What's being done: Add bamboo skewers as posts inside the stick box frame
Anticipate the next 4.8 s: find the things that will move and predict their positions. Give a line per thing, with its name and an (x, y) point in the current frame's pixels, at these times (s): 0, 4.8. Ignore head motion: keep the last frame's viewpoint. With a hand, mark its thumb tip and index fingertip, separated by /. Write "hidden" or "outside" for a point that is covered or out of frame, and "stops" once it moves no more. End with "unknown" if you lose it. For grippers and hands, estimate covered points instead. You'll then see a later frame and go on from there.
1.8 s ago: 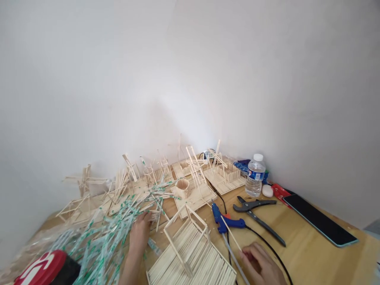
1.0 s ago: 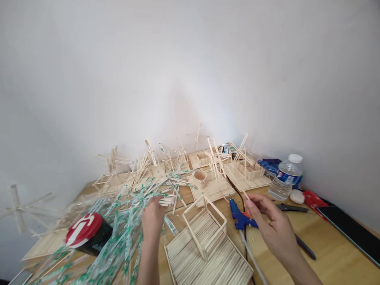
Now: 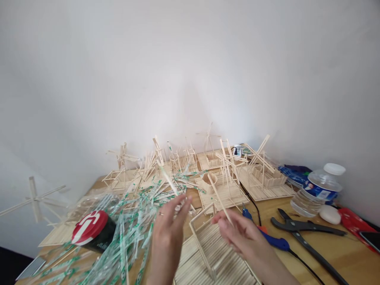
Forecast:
clear and green plastic wrapper: (170, 182) (196, 251)
left hand: (181, 212)/(191, 199) (193, 248)/(201, 265)

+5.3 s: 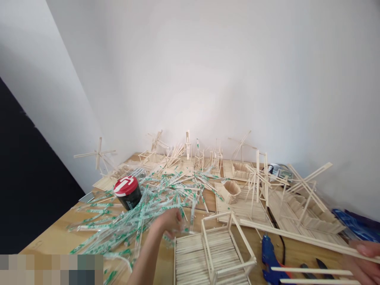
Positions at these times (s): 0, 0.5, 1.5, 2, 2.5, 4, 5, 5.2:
stick platform with box frame: (215, 256) (215, 256) (215, 256) (215, 279) (205, 281) (203, 281) (204, 275) (202, 282)
small bunch of bamboo skewers: hidden (281, 265) (276, 260) outside outside outside stops
bamboo skewer: (261, 250) (239, 256) (183, 210) (193, 223) (184, 229) (157, 257) (153, 254) (170, 279)
bamboo skewer: (262, 254) (241, 261) (185, 212) (195, 226) (185, 232) (160, 255) (156, 252) (173, 280)
left hand: (184, 224)/(182, 221) (174, 208)/(177, 199) (182, 221)/(185, 223) (191, 232)/(191, 237) (177, 240)/(175, 252) (164, 269)/(169, 262) (158, 267)/(164, 258) outside

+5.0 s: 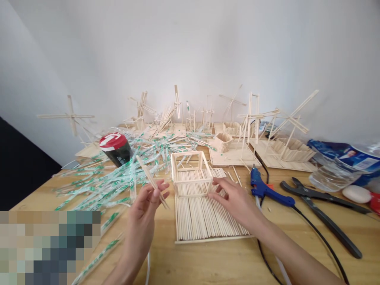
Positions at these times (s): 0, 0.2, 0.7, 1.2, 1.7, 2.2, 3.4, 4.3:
bamboo skewer: (150, 182) (170, 195) (184, 195) (177, 204) (180, 201) (180, 198) (194, 211) (178, 195)
bamboo skewer: (153, 180) (173, 195) (188, 195) (183, 204) (187, 203) (188, 206) (215, 208) (216, 195)
left hand: (158, 189)/(163, 187) (177, 205)/(181, 204) (188, 210)/(189, 204) (187, 214)/(187, 209) (189, 217)/(192, 210) (188, 212)/(192, 207) (190, 224)/(201, 223) (182, 207)/(184, 190)
right hand: (210, 191)/(209, 183) (212, 194)/(208, 182) (194, 224)/(190, 216) (188, 226)/(190, 223) (187, 227)/(180, 224) (194, 226)/(194, 234) (220, 236)/(223, 242) (217, 233)/(223, 235)

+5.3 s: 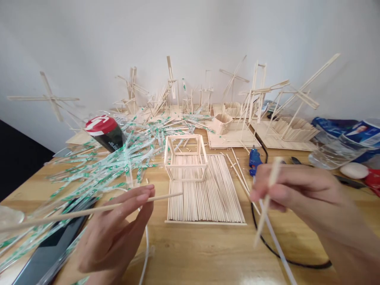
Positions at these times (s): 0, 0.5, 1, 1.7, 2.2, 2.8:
bamboo skewer: (95, 211) (159, 211) (174, 195) (187, 186) stops
bamboo skewer: (267, 202) (230, 192) (226, 193) (208, 186) (206, 187) (209, 184)
left hand: (146, 200)/(145, 192) (171, 210)/(173, 219) (176, 202)/(180, 211) (180, 199)/(185, 207) (181, 199)/(187, 205) (181, 199)/(187, 204)
right hand: (266, 189)/(254, 203) (231, 189)/(235, 205) (222, 192)/(225, 203) (210, 198)/(213, 206) (209, 200)/(211, 206) (211, 196)/(215, 203)

